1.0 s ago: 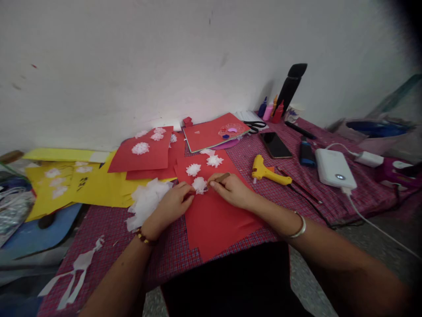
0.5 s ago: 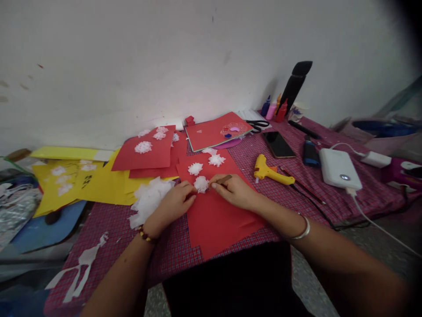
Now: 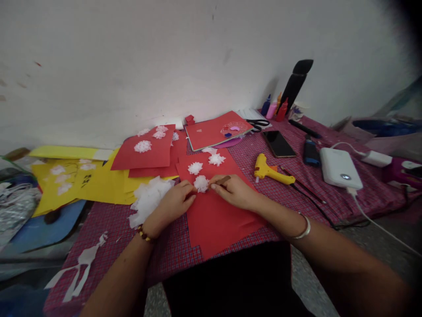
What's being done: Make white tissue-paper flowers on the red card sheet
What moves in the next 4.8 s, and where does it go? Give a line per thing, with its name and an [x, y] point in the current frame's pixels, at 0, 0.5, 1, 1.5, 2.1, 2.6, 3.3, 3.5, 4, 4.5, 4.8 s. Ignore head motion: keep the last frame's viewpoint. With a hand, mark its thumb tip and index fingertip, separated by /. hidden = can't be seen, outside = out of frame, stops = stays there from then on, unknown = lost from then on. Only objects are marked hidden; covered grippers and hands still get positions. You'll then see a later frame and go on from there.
red card sheet with tissue flowers: [218, 202] [218, 202] [218, 202] [218, 201] [216, 203] [216, 203] [213, 207] [213, 207] [212, 211] stops
left hand: [194, 196]/[198, 197] [194, 195]/[194, 201] [191, 191]/[200, 173] [189, 189]/[195, 171] [195, 192]/[205, 173] [194, 193]/[205, 174] [193, 195]/[206, 177] [193, 195]/[206, 178] [190, 195]/[207, 182] [191, 195]/[207, 187] [192, 195]/[207, 188]
right hand: [212, 186]/[208, 191] [213, 185]/[209, 190] [214, 181]/[212, 186] [216, 177]/[214, 183] [214, 178]/[212, 183] [214, 179]/[212, 185] [213, 182]/[211, 188] [213, 183]/[211, 189] [213, 184]/[210, 189] stops

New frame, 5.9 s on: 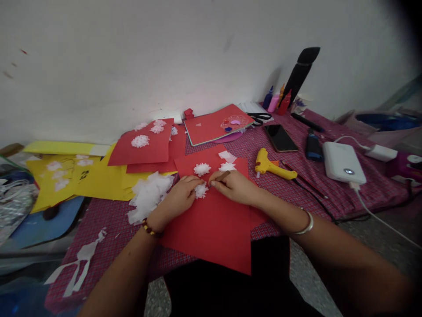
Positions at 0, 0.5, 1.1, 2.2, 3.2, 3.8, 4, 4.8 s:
thin brown tweezers: [221, 178] [219, 182] [220, 183] hidden [230, 173] [227, 173] [228, 173] [215, 184]
left hand: [192, 190]/[207, 184] [193, 190]/[206, 185] [194, 190]/[206, 185] [194, 192]/[205, 184] [193, 196]/[202, 171] [197, 188]/[205, 183] [190, 182]/[197, 180] [186, 175]/[184, 185]

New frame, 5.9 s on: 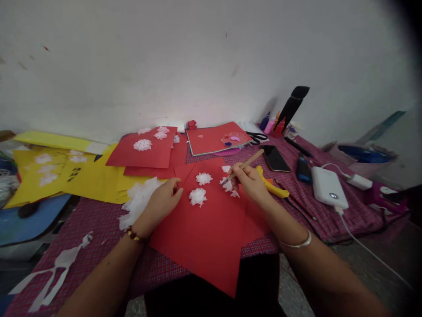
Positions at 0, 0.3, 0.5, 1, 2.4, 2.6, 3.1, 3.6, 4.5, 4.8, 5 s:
red card sheet with tissue flowers: [204, 218] [212, 219] [214, 219] [214, 205] stops
thin brown tweezers: [243, 166] [251, 161] [253, 158] [253, 160] [237, 257] [248, 280] [244, 303] [243, 311] [236, 268] [239, 250] [234, 241]
small folded white tissue piece: [227, 169] [227, 169] [227, 169] [226, 165] [200, 156] stops
left hand: [181, 188]/[182, 184] [186, 192]/[188, 184] [186, 188]/[185, 177] [192, 188]/[192, 180] [210, 266]/[216, 271] [210, 277]/[209, 280] [213, 285]/[207, 308] [216, 295]/outside [217, 260]/[225, 300] [215, 256]/[220, 312] [215, 257]/[223, 313]
right hand: [234, 166]/[230, 175] [239, 162]/[234, 170] [241, 159]/[236, 167] [243, 157]/[239, 164] [207, 289]/[202, 273] [213, 294]/[209, 288] [216, 293]/[218, 308] [220, 293]/[219, 310] [226, 267]/[226, 276] [214, 267]/[221, 265] [215, 262]/[222, 261]

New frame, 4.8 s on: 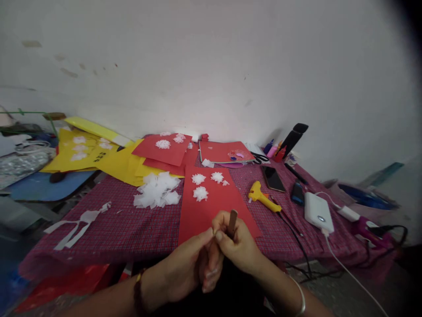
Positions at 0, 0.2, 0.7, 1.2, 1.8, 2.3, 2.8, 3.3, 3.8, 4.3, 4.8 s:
thin brown tweezers: [232, 226] [231, 219] [273, 181] [263, 184] [236, 170] [228, 177] [241, 171] [233, 176] [228, 181] [223, 184] [223, 186]
left hand: [213, 228]/[210, 269] [213, 229]/[213, 270] [238, 277]/[223, 299] [235, 305]/[224, 309] [222, 261]/[226, 259] [238, 242]/[240, 226] [240, 243]/[240, 225] [239, 244]/[240, 225] [245, 264]/[250, 236] [244, 261]/[251, 237] unknown
right hand: [211, 235]/[217, 235] [213, 230]/[218, 234] [252, 183]/[252, 195] [255, 179]/[242, 190] [221, 176]/[222, 179] [221, 178]/[216, 183] [234, 170]/[229, 178] [228, 176]/[228, 182] [219, 182]/[217, 190] [215, 186]/[216, 194] [214, 190]/[217, 197]

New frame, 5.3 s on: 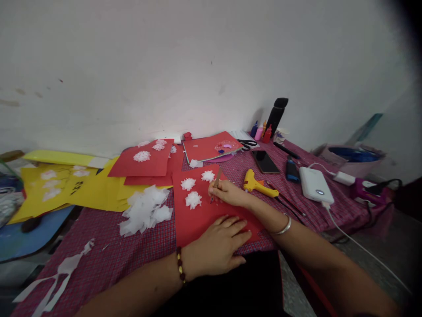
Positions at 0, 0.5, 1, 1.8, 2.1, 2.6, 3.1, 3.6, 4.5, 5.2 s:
thin brown tweezers: [217, 183] [239, 170] [240, 169] [231, 173] stops
yellow hot glue gun: [259, 187] [259, 187] [258, 186] [249, 194] [240, 209] [239, 210] [241, 211] [236, 215] [238, 210] [236, 211]
left hand: [247, 264]/[254, 236] [243, 265]/[254, 235] [241, 260]/[261, 247] [179, 177]/[184, 187] [191, 186]/[186, 199] [193, 186]/[188, 200] [194, 187]/[189, 200] [196, 188]/[191, 201] stops
right hand: [209, 190]/[212, 196] [241, 173]/[235, 175] [250, 173]/[247, 164] [244, 203]/[238, 199] [236, 221]/[234, 215] [235, 222]/[235, 218] [237, 222]/[232, 216] [233, 226]/[236, 223] [233, 221]/[234, 216] [233, 222]/[235, 218]

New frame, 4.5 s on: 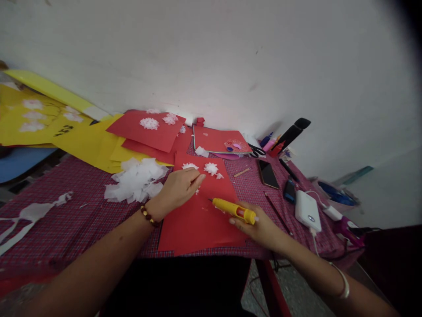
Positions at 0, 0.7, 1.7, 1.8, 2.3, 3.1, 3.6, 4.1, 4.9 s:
yellow hot glue gun: [234, 210] [231, 210] [229, 210] [229, 210] [232, 211] [232, 210] [236, 215] [236, 220] [238, 220]
right hand: [229, 220]/[230, 215] [227, 220]/[230, 217] [226, 220]/[227, 216] [226, 219]/[226, 214] [228, 220]/[231, 217] [228, 218]/[230, 216] [233, 224]/[227, 214] [232, 228]/[235, 227] [233, 228]/[233, 224]

